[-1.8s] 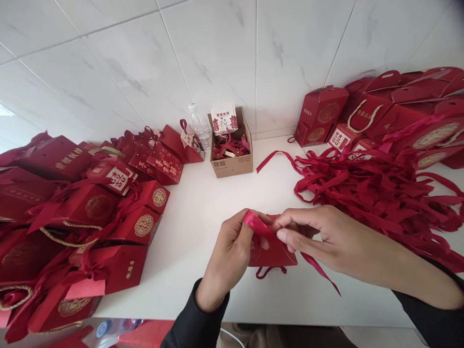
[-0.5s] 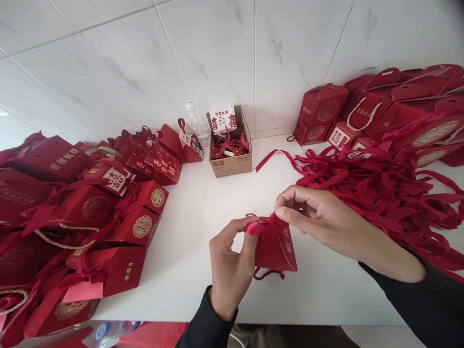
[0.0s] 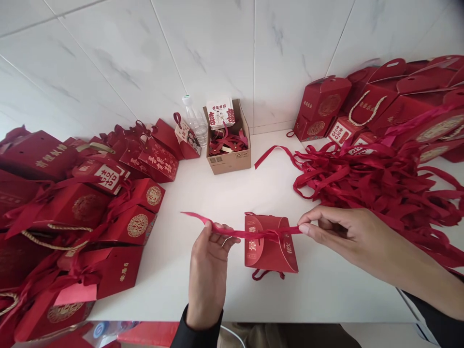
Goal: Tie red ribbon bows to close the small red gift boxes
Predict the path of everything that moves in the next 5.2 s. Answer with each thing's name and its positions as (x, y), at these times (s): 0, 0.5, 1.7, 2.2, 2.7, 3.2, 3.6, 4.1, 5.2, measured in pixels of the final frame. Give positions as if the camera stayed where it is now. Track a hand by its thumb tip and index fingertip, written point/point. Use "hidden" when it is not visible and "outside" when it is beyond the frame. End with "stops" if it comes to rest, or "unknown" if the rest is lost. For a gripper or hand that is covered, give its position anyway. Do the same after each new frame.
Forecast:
small red gift box with gold characters: (270, 244) (269, 244) (276, 251) (281, 253) stops
red satin ribbon: (267, 234) (268, 236) (274, 244) (278, 233) (277, 243) (275, 242) (270, 232) (276, 235) (277, 240)
left hand: (214, 220)/(218, 231) (222, 239)/(233, 229) (228, 238)/(242, 234) (268, 230)/(274, 240) (241, 225)/(246, 231) (254, 229)/(259, 226) (260, 239)/(266, 224) (272, 240)/(274, 245) (262, 230)/(266, 240)

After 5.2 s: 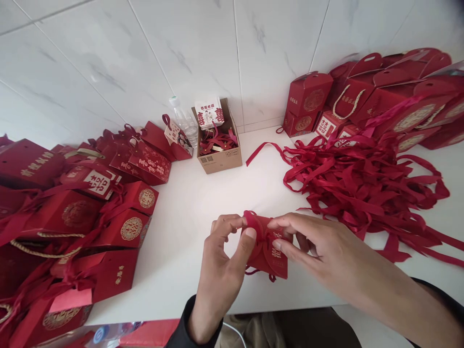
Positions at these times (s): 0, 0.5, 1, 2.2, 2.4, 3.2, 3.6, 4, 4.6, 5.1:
small red gift box with gold characters: (266, 246) (265, 246) (275, 278) (268, 247) (270, 251) (282, 265) (283, 263) (284, 261) (283, 263) (283, 266)
red satin ribbon: (264, 233) (265, 236) (263, 256) (265, 231) (265, 232) (272, 236) (274, 233) (275, 232) (275, 235) (276, 239)
left hand: (250, 224)/(254, 234) (251, 226)/(256, 233) (251, 246)/(250, 262) (255, 221)/(260, 227) (258, 224)/(263, 231) (276, 239)/(288, 242) (272, 230)/(281, 248) (270, 228)/(271, 238) (271, 229)/(276, 230) (271, 230)/(286, 231)
right hand: (279, 237)/(269, 234) (281, 236)/(278, 244) (280, 243)/(278, 251) (281, 231)/(274, 233) (279, 230)/(273, 234) (276, 234)/(265, 230) (280, 228)/(269, 224) (283, 222)/(275, 221) (282, 237)/(270, 226) (284, 237)/(277, 228)

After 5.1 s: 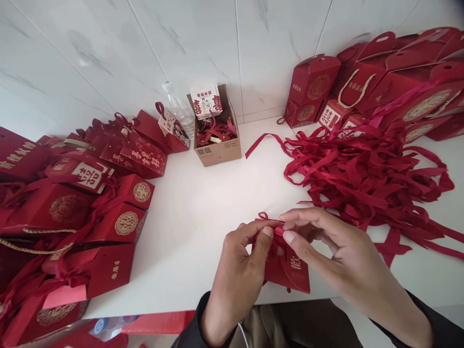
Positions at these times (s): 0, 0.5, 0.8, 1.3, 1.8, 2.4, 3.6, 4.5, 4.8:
small red gift box with gold characters: (283, 262) (281, 262) (282, 262) (281, 260) (278, 257) (277, 256) (280, 254) (276, 250) (274, 250)
red satin ribbon: (277, 234) (268, 240) (272, 243) (271, 241) (272, 242) (272, 241) (274, 242) (270, 245) (271, 241)
left hand: (271, 225)/(287, 226) (280, 239)/(285, 234) (277, 246)/(281, 225) (263, 246)/(277, 232) (261, 244)/(265, 234) (253, 248)/(262, 247) (253, 256)/(261, 252) (257, 257)/(260, 255) (248, 247)/(255, 250)
right hand: (285, 232)/(278, 223) (289, 246)/(272, 224) (286, 240)/(266, 212) (282, 242)/(264, 221) (282, 237)/(266, 220) (285, 232)/(273, 218) (291, 231)/(287, 231) (286, 230)/(287, 238) (286, 230)/(297, 248)

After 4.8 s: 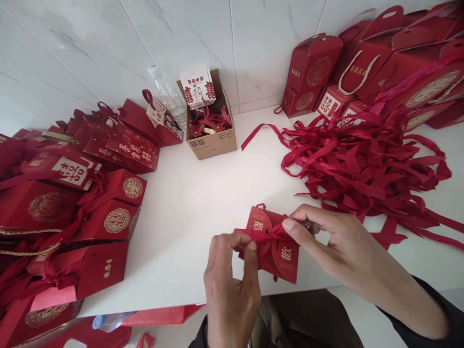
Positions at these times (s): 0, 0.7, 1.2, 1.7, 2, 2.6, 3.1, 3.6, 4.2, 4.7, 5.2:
small red gift box with gold characters: (270, 245) (272, 244) (269, 246) (269, 246) (272, 245) (265, 246) (262, 240) stops
red satin ribbon: (267, 236) (268, 236) (268, 237) (267, 236) (268, 239) (265, 235) (261, 229) (262, 227) (259, 235) (264, 235) (264, 236)
left hand: (244, 243)/(250, 246) (242, 241)/(250, 240) (244, 247)/(250, 249) (240, 245)/(246, 252) (253, 256)/(261, 252) (234, 239)/(238, 243) (229, 235)/(236, 242) (241, 246)/(248, 236) (234, 233)/(239, 228) (244, 250)/(253, 238) (247, 252)/(255, 247)
right hand: (283, 224)/(293, 242) (285, 223)/(297, 240) (282, 229)/(292, 236) (283, 226)/(285, 227) (284, 223)/(285, 226) (285, 221)/(288, 225) (284, 223)/(284, 229) (285, 223)/(279, 212) (278, 235)/(267, 234) (281, 234)/(270, 230) (273, 224)/(294, 251)

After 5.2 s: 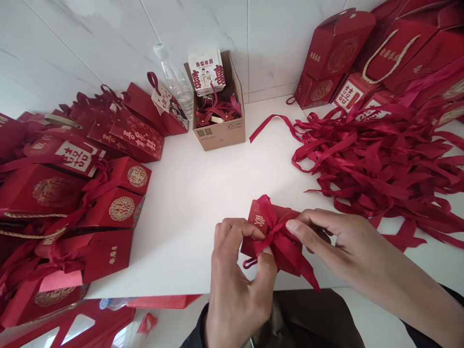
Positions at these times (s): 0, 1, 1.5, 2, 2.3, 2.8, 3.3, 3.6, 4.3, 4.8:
left hand: (256, 247)/(266, 244) (250, 231)/(256, 231) (261, 236)/(268, 237) (267, 237)/(273, 240) (265, 238)/(276, 235) (257, 232)/(260, 230) (256, 241)/(266, 239) (252, 238)/(260, 236) (251, 239)/(258, 241) (248, 240)/(250, 242)
right hand: (286, 221)/(307, 249) (291, 219)/(290, 228) (304, 210)/(301, 214) (285, 220)/(285, 225) (286, 222)/(290, 226) (289, 217)/(282, 219) (290, 214)/(293, 220) (289, 214)/(290, 217) (282, 201)/(282, 205) (291, 196)/(294, 209)

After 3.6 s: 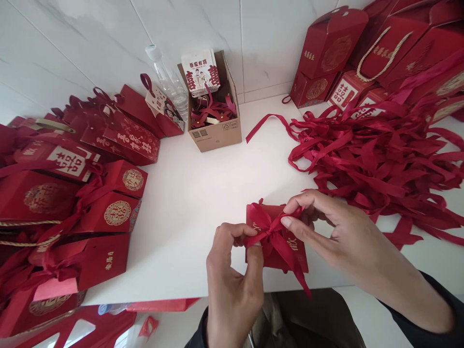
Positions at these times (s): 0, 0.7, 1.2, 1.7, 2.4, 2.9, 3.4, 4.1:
red satin ribbon: (274, 227) (273, 225) (272, 229) (275, 228) (272, 233) (266, 238) (266, 241) (268, 237)
left hand: (248, 241)/(257, 238) (248, 242)/(255, 244) (245, 242)/(247, 244) (247, 248)/(242, 230) (250, 246)/(247, 257) (253, 250)/(246, 248) (254, 249)/(248, 259) (259, 260)/(253, 267)
right hand: (285, 216)/(286, 218) (278, 202)/(278, 207) (287, 197)/(290, 211) (302, 198)/(298, 188) (287, 199)/(283, 200) (276, 240)/(264, 236) (276, 239)/(261, 236) (286, 234)/(275, 231)

